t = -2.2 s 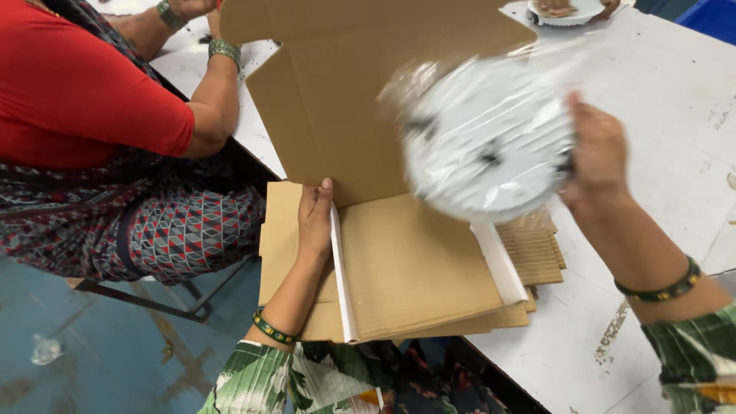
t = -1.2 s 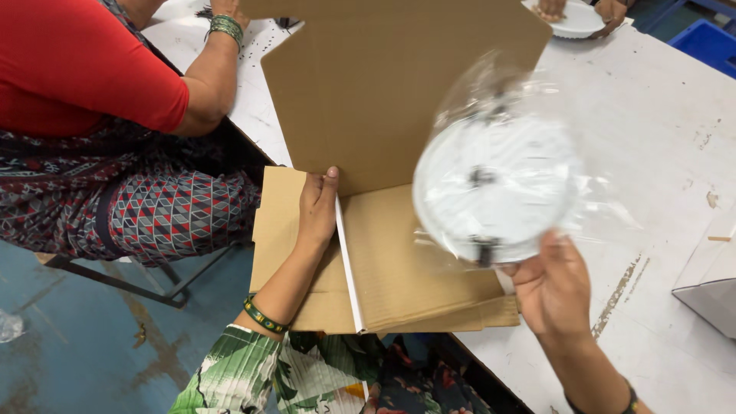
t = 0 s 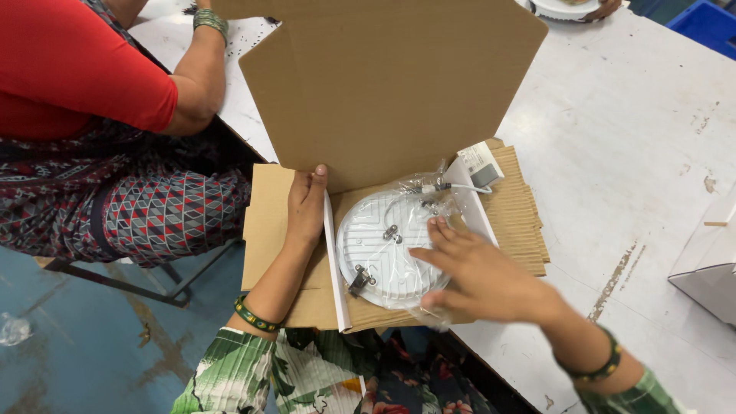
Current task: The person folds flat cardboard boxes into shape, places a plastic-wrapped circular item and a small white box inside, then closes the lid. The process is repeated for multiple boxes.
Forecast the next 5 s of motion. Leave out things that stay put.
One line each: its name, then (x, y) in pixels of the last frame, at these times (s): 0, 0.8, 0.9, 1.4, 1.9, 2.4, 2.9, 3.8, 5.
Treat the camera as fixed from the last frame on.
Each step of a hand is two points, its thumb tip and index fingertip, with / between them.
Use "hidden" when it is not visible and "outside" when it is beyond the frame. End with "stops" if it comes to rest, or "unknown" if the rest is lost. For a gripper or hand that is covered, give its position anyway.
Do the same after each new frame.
white and brown cardboard box: (393, 167) (393, 169) (392, 169) (393, 171) (390, 175) (390, 176) (393, 176) (402, 171) (418, 248)
small white driver box: (481, 166) (550, 132) (567, 145) (472, 264) (473, 250) (471, 252) (471, 252) (471, 252) hidden
left hand: (321, 166)/(322, 150) (323, 162)/(329, 168) (324, 161)/(328, 175) (321, 162)/(328, 171) (322, 162)/(329, 167) (323, 164)/(326, 155) (236, 137)/(212, 114) (296, 156)/(335, 131) (344, 204)/(352, 232)
right hand: (432, 293)/(425, 251) (550, 134)/(557, 108) (565, 163)/(585, 125) (487, 274)/(461, 275) (474, 295)/(465, 287) (437, 342)/(434, 305) (597, 156)/(593, 142) (564, 144)/(504, 107) (486, 190)/(488, 220)

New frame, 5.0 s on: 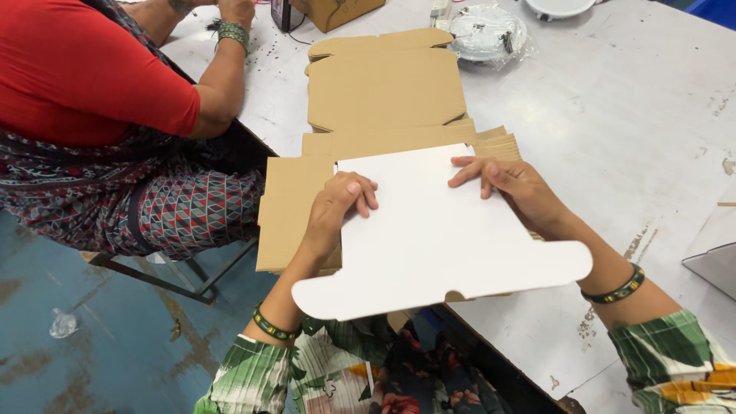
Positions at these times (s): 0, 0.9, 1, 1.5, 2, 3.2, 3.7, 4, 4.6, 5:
white and brown cardboard box: (425, 230) (423, 224) (421, 223) (421, 221) (422, 220) (422, 236) (420, 210) (423, 212) stops
left hand: (352, 186)/(360, 214) (456, 345)/(453, 327) (485, 313)/(482, 291) (485, 252)/(472, 234) (478, 244)/(461, 225) (425, 330)/(428, 300) (430, 313)/(413, 270) (369, 359)/(368, 294) (389, 306)/(360, 251) (363, 302)/(336, 260)
right hand: (488, 169)/(492, 200) (499, 196)/(482, 195) (498, 194)/(481, 192) (497, 189)/(482, 190) (497, 190)/(483, 193) (490, 213)/(481, 211) (497, 253)/(489, 222) (488, 265)/(480, 230) (461, 307)/(464, 238) (510, 287)/(507, 244)

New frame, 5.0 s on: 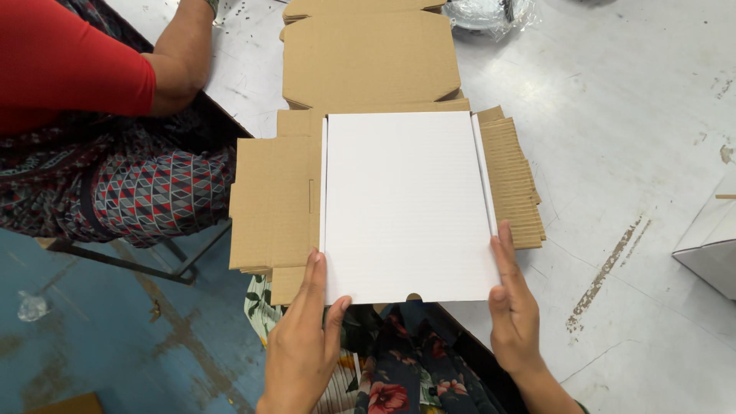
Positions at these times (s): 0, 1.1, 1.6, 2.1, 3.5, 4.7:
left hand: (344, 298)/(316, 255) (341, 297)/(322, 265) (331, 291)/(324, 278) (333, 293)/(328, 275) (346, 300)/(316, 232) (351, 317)/(326, 233)
right hand: (494, 286)/(493, 239) (497, 269)/(500, 233) (500, 267)/(494, 251) (508, 263)/(499, 248) (493, 281)/(472, 196) (568, 244)/(505, 199)

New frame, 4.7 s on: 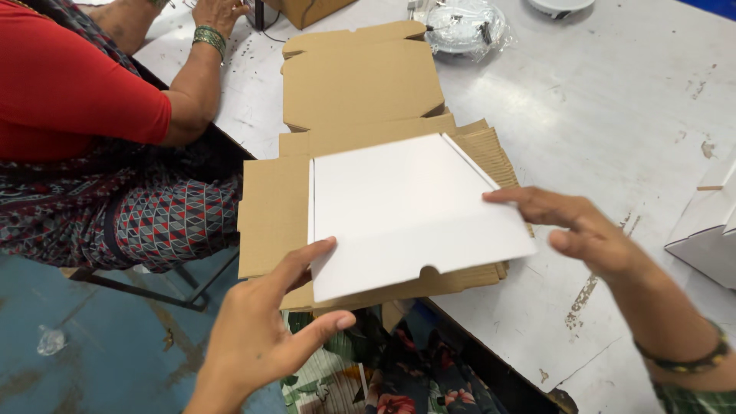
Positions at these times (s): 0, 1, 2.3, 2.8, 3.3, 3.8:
white and brown cardboard box: (405, 213) (420, 173) (421, 188) (422, 182) (427, 190) (420, 186)
left hand: (350, 316)/(325, 240) (351, 208)/(289, 131) (376, 225)/(354, 176) (372, 218)/(333, 163) (365, 225)/(327, 172) (344, 189)/(299, 137)
right hand: (549, 237)/(492, 202) (498, 184)/(502, 109) (459, 210)/(484, 161) (478, 194)/(517, 140) (474, 197)/(520, 157) (596, 132)/(532, 110)

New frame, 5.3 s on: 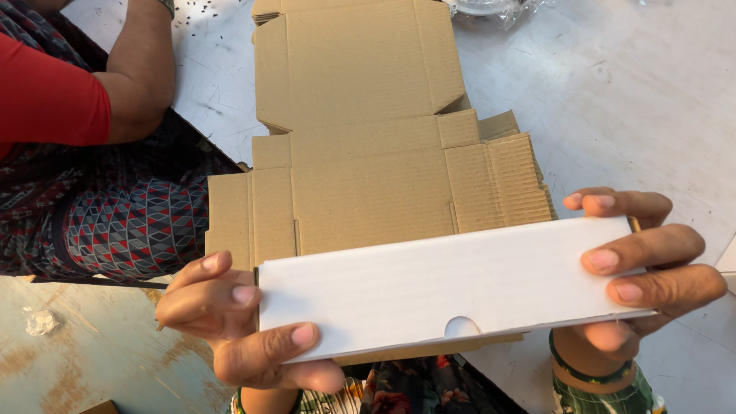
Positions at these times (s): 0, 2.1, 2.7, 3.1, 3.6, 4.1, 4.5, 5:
brown cardboard box blank: (366, 155) (366, 155) (366, 155) (374, 208) (379, 210) (379, 212) (399, 239) (403, 240)
left hand: (338, 403)/(304, 322) (375, 291)/(368, 275) (282, 326)/(262, 310) (299, 341)/(262, 313) (293, 344)/(273, 311) (300, 351)/(265, 325) (361, 358)/(356, 337) (370, 353)/(365, 327)

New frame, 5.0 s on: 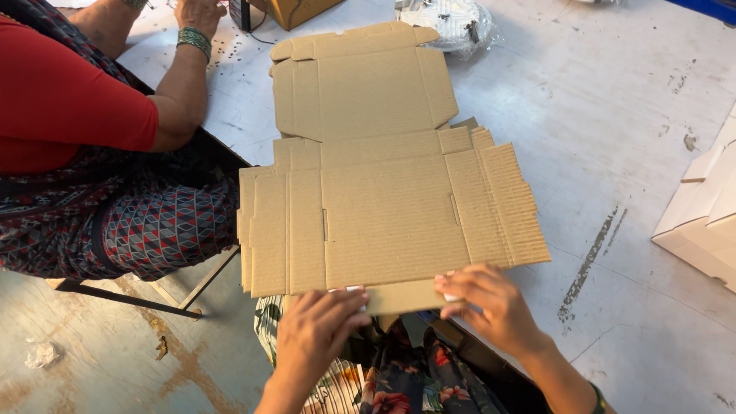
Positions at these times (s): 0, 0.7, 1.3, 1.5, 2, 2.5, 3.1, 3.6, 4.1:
brown cardboard box blank: (384, 173) (384, 170) (385, 164) (386, 167) (386, 166) (388, 168) (391, 182) (383, 185) (369, 188)
left hand: (367, 316)/(363, 295) (366, 256)/(351, 215) (340, 139)/(307, 120) (288, 119)/(283, 105) (284, 118)/(315, 118) (318, 136)/(320, 113) (304, 157)/(312, 141) (313, 161)/(311, 140) (285, 179)/(300, 176)
right hand: (439, 311)/(438, 291) (428, 250)/(433, 217) (425, 159)/(449, 120) (448, 142)/(458, 120) (490, 125)/(474, 106) (465, 170)/(469, 152) (538, 274)/(563, 237) (472, 330)/(511, 206) (487, 289)/(509, 199)

